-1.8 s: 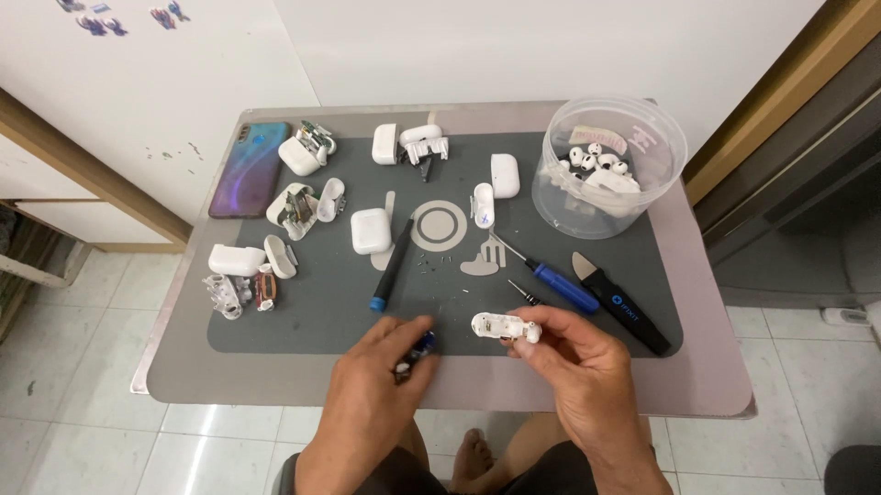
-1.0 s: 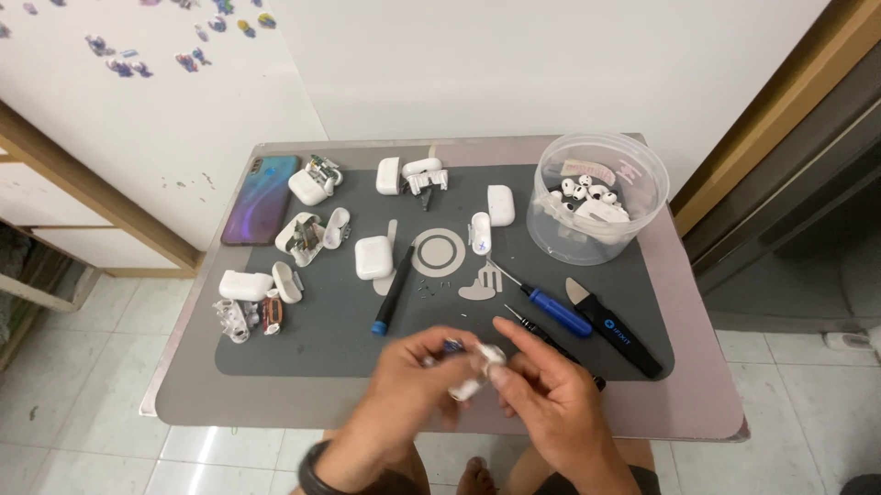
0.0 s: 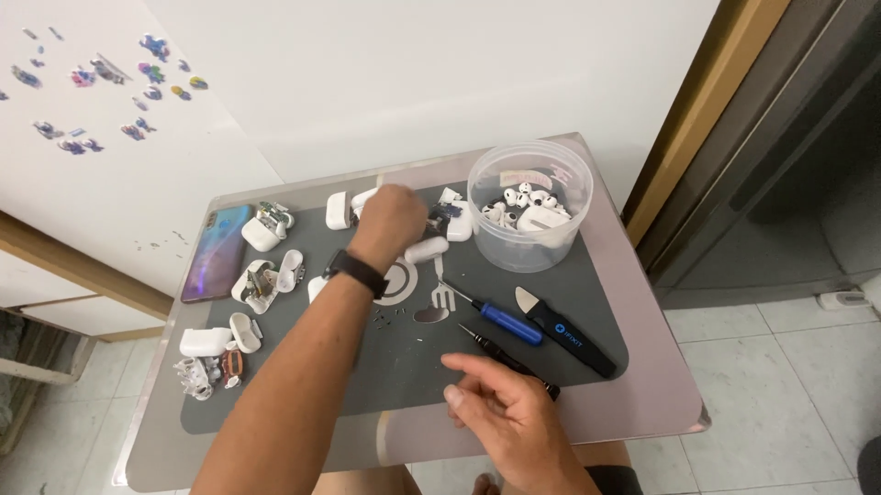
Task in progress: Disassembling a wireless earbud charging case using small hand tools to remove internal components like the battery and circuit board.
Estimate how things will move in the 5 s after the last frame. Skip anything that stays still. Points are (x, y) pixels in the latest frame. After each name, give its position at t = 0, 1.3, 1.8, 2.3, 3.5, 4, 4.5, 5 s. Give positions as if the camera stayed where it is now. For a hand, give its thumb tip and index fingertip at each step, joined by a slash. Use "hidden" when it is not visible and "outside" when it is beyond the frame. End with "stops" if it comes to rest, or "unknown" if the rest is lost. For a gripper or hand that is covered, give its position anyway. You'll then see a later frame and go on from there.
white earbud charging case body: (542, 220) (560, 227) (562, 164) (422, 400) (388, 422) (393, 410) (360, 400) (344, 400)
white case lid with hinged earbud tray: hidden hidden hidden hidden (396, 391) (408, 385) (389, 391) (370, 382)
black-handled pry knife: (566, 333) (566, 333) (566, 333) (566, 333) (566, 333) (565, 322) (587, 321) (404, 422)
white oval case lid: (425, 250) hidden (444, 251) stops
left hand: (405, 211)/(412, 225) (546, 225)/(566, 217) (545, 177)/(535, 185) (423, 419)/(424, 393) (358, 381)/(383, 387) (399, 408)/(397, 369) (354, 383)/(368, 363) (319, 388)/(344, 358)
right hand: (454, 393)/(441, 364) (459, 403)/(443, 374) (455, 404)/(439, 374) (442, 416)/(447, 371) (552, 363)/(555, 351) (571, 343)/(575, 303) (591, 350)/(583, 321) (400, 438)/(387, 431)

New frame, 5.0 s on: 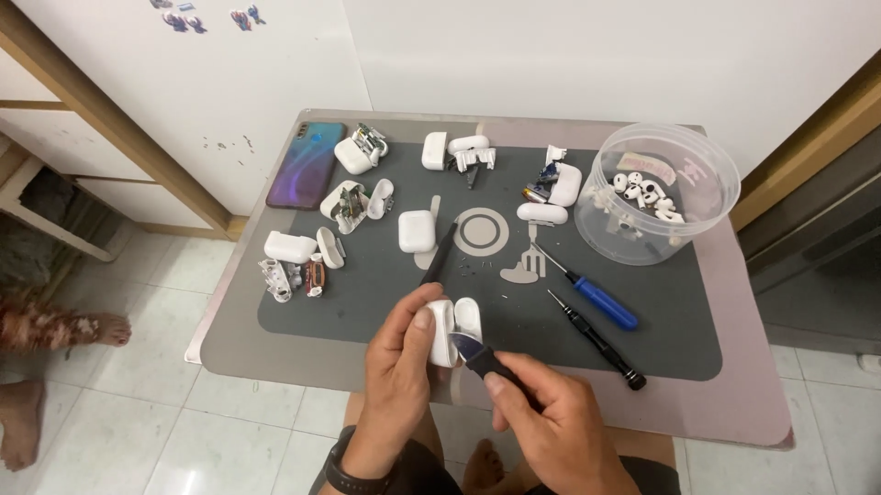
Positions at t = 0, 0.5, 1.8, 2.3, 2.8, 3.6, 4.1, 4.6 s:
white earbud charging case body: (440, 333) (448, 334) (471, 348) (468, 340) (470, 344) (425, 341) (427, 332) (454, 352)
white case lid with hinged earbud tray: (468, 322) (477, 325) (486, 350) (485, 335) (489, 334) (482, 335) (470, 333) (498, 337)
black-handled pry knife: (493, 368) (488, 374) (506, 369) (524, 356) (509, 376) (672, 318) (689, 339) (689, 339)
left hand: (422, 314)/(442, 293) (437, 320)/(452, 296) (475, 329)/(467, 310) (457, 322)/(458, 301) (471, 331)/(465, 308) (413, 297)/(445, 299) (462, 324)/(443, 328) (499, 365)/(496, 344)
right hand: (494, 381)/(475, 372) (491, 385)/(475, 381) (499, 372)/(526, 392) (509, 366)/(536, 401) (499, 376)/(527, 399) (673, 329)/(661, 295) (605, 350)/(611, 327) (518, 362)/(523, 326)

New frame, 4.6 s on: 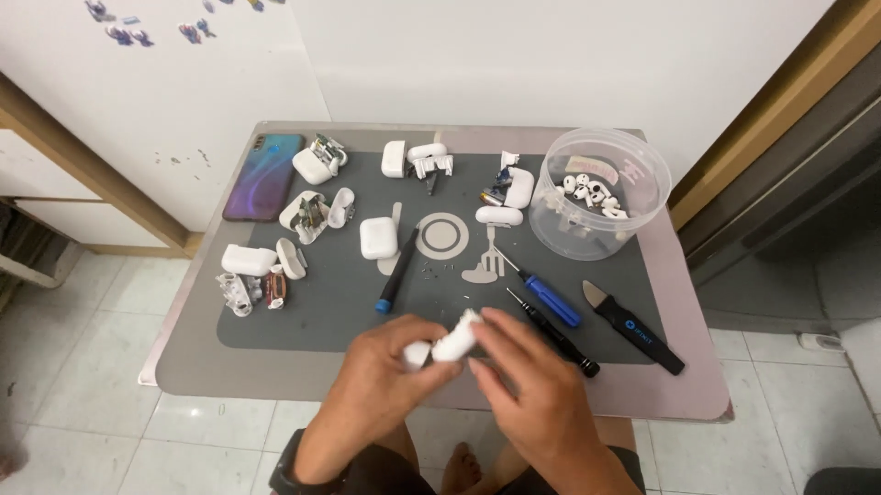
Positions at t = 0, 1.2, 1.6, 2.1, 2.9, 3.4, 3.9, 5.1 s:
white earbud charging case body: (416, 355) (419, 350) (414, 350) (428, 359) (415, 357) hidden hidden (433, 365)
white case lid with hinged earbud tray: (457, 337) (461, 344) (456, 347) (462, 342) (470, 346) (468, 334) (466, 339) (485, 342)
left hand: (459, 364)/(456, 344) (456, 348)/(457, 338) (450, 347)/(454, 323) (467, 364)/(470, 310) (455, 359)/(470, 340) (466, 343)/(456, 327) (468, 351)/(453, 333) (463, 344)/(467, 372)
right hand: (477, 359)/(479, 325) (469, 353)/(466, 316) (461, 359)/(462, 322) (472, 345)/(472, 307) (479, 356)/(475, 308) (484, 342)/(486, 292) (486, 347)/(485, 305) (507, 341)/(493, 304)

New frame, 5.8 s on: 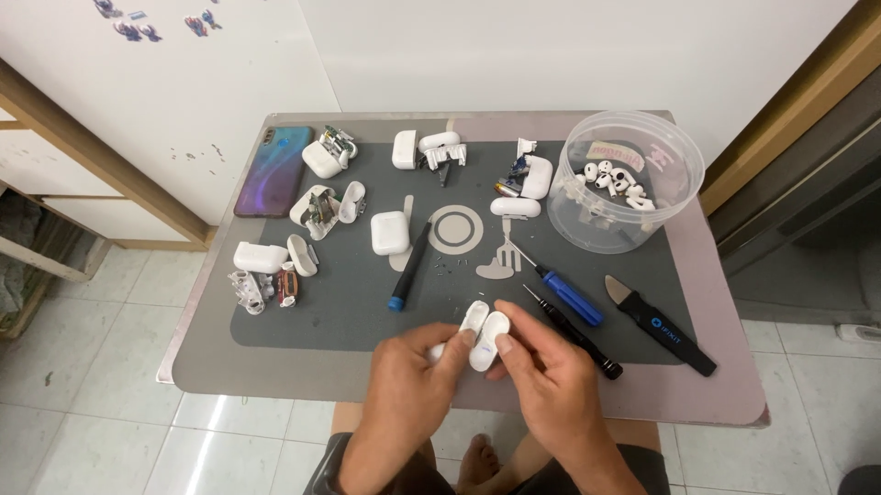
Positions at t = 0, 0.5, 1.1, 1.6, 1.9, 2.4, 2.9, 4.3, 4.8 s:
white earbud charging case body: (435, 353) (447, 361) (435, 367) (451, 372) (400, 325) hidden hidden hidden hidden
white case lid with hinged earbud tray: (483, 336) (492, 333) (475, 343) (480, 347) (436, 297) (489, 89) hidden (469, 133) (469, 133)
white inner frame with dark electronics: (446, 157) (446, 157) (446, 157) (446, 157) (446, 157) (426, 166) (410, 173) (402, 174) (402, 174)
left hand: (472, 339)/(475, 354) (472, 336)/(477, 330) (478, 356)/(477, 366) (486, 365)/(479, 323) (440, 321)/(442, 291) (474, 115)/(467, 123) (451, 134)/(449, 127) (418, 113)/(420, 117) (402, 121)/(402, 141)
right hand: (503, 340)/(498, 305) (513, 328)/(501, 301) (498, 347)/(500, 317) (497, 350)/(493, 316) (495, 352)/(497, 305) (486, 354)/(484, 312) (487, 357)/(485, 319) stops

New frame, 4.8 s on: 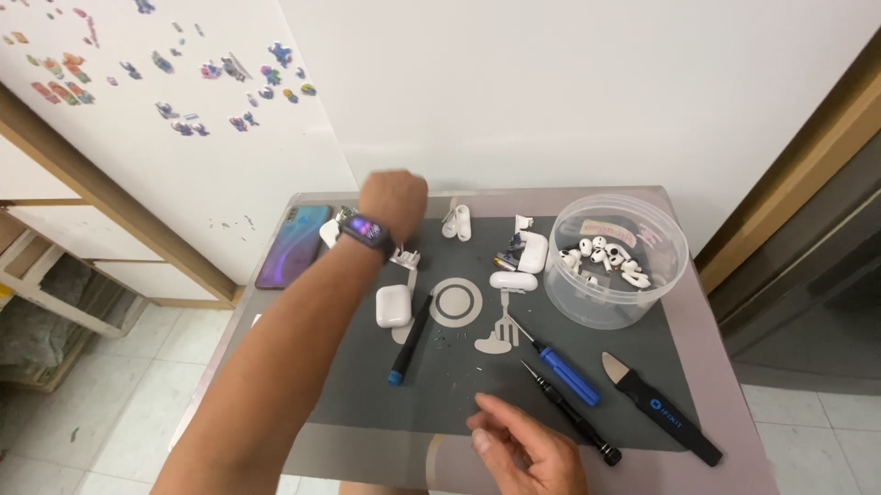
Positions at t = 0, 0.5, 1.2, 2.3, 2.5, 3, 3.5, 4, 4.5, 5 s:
white case with exposed green circuit board: (332, 230) hidden hidden (321, 244) (321, 240) (328, 240) (321, 238) (315, 243) stops
left hand: (407, 198)/(407, 215) (415, 195)/(412, 207) (384, 243)/(393, 221) (351, 232)/(347, 224) (353, 225)/(358, 219) (344, 198)/(359, 198) (349, 210)/(361, 204) (376, 216)/(393, 193) (397, 240)/(386, 234) (435, 373)/(458, 365)

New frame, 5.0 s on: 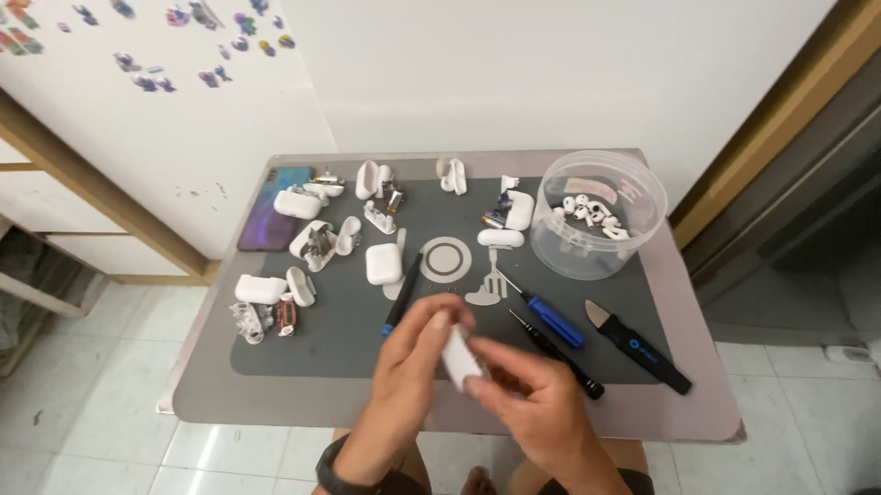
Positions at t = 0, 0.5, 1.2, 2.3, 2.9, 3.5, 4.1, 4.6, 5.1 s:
white earbud charging case body: (461, 356) (479, 350) (440, 344) (488, 391) (489, 393) (486, 390) (483, 388) (463, 395) hidden
blue-handled screwdriver: (549, 316) (549, 316) (549, 316) (556, 380) (521, 374) (521, 366) (521, 358) hidden hidden
left hand: (446, 317)/(465, 310) (476, 373)/(461, 315) (441, 353)/(423, 294) (501, 403)/(496, 369) (503, 402)/(499, 375) (484, 400)/(470, 390) (496, 390)/(499, 368) (469, 388)/(459, 403) (465, 392)/(441, 404)
right hand: (473, 382)/(478, 339) (488, 362)/(488, 335) (576, 327)/(578, 292) (563, 370)/(554, 330) (519, 361)/(483, 326) (481, 369)/(418, 357) (495, 349)/(479, 324) (464, 358)/(446, 352) (457, 356)/(430, 351)

